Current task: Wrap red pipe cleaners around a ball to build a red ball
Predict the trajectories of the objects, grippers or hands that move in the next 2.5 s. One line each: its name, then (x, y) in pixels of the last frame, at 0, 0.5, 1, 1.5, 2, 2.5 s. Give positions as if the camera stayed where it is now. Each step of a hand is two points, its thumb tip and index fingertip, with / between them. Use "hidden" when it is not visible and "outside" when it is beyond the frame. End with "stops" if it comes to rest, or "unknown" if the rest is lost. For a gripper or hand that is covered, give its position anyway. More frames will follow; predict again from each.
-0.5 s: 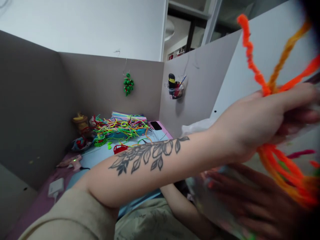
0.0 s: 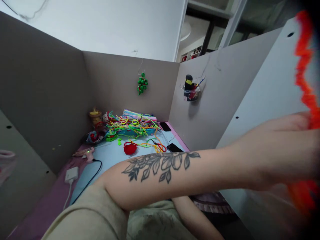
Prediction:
bunch of orange pipe cleaners: (188, 166) (151, 172) (128, 165) (137, 161) (137, 165) (143, 162)

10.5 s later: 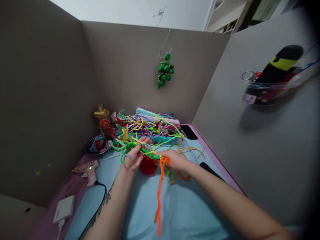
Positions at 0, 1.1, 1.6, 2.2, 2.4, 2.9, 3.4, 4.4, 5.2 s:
bunch of orange pipe cleaners: (162, 170) (150, 124) (157, 121) (166, 84) (146, 115) (148, 119) stops
red woven pipe cleaner piece: (149, 165) (149, 165) (149, 165) (149, 165) (149, 165) (147, 163) (156, 187) (161, 188) (168, 198)
tangle of green and yellow pipe cleaners: (145, 150) (144, 116) (146, 121) (151, 122) stops
left hand: (142, 142)/(144, 137) (138, 142)/(138, 139) (136, 144)/(138, 140) (138, 143)/(139, 142) (138, 144)/(139, 143) (135, 144)/(135, 143) (156, 199)/(153, 179) (163, 205)/(150, 177) (172, 219)/(157, 189)
right hand: (161, 161)/(156, 158) (156, 118)/(152, 109) (161, 121)/(159, 119) (170, 94)/(174, 86) (152, 118)/(149, 112) (151, 172)/(149, 168) (168, 189)/(166, 187) (176, 198)/(175, 194) (177, 212)/(175, 206)

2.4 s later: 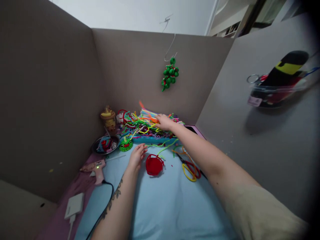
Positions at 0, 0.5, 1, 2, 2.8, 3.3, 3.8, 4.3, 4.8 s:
red woven pipe cleaner piece: (154, 165) (153, 164) (164, 186) (169, 187) (176, 197) (167, 190) (171, 190) (166, 199) (171, 202)
left hand: (144, 145)/(145, 144) (142, 145)/(142, 144) (165, 197)/(160, 178) (171, 203)/(158, 177) (181, 217)/(166, 188) (171, 204)/(155, 189) (174, 208)/(159, 195) (166, 200)/(155, 177) (172, 202)/(164, 189)
right hand: (157, 119)/(155, 113) (157, 173)/(155, 169) (176, 189)/(174, 187) (184, 198)/(183, 194) (186, 210)/(184, 205) (190, 207)/(191, 198) (180, 203)/(180, 183) (176, 217)/(174, 197) (175, 218)/(175, 188)

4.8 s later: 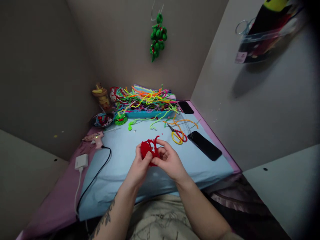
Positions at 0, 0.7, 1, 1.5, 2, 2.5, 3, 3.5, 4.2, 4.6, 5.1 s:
red woven pipe cleaner piece: (150, 151) (149, 154) (150, 154) (150, 155) (148, 154) (141, 148) (147, 147) (147, 146) (150, 150) (147, 151) (147, 150)
left hand: (149, 150)/(147, 145) (152, 156)/(145, 142) (153, 158)/(148, 143) (151, 156)/(148, 144) (140, 149)/(143, 141) (141, 148)/(124, 140) (145, 149)/(143, 145) (147, 151)/(144, 144) (150, 153)/(147, 146) (150, 154)/(144, 147) (148, 152)/(143, 146)
right hand: (151, 159)/(153, 142) (158, 154)/(157, 147) (157, 154)/(161, 145) (159, 153)/(161, 145) (159, 153)/(156, 148) (152, 155)/(147, 155) (152, 154)/(150, 155) (159, 150)/(156, 150) (158, 148)/(156, 152) (155, 150)/(153, 154) (157, 152)/(154, 153)

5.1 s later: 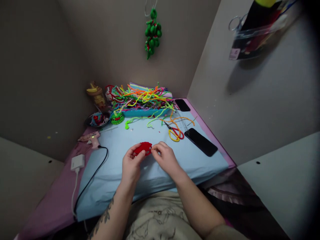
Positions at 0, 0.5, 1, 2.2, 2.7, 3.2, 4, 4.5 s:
right hand: (153, 150)/(150, 151) (153, 147)/(150, 148) (153, 146)/(151, 149) (153, 148)/(151, 148) (154, 146)/(150, 148) (153, 149)/(152, 146) (156, 144)/(154, 146) (151, 152)/(151, 149)

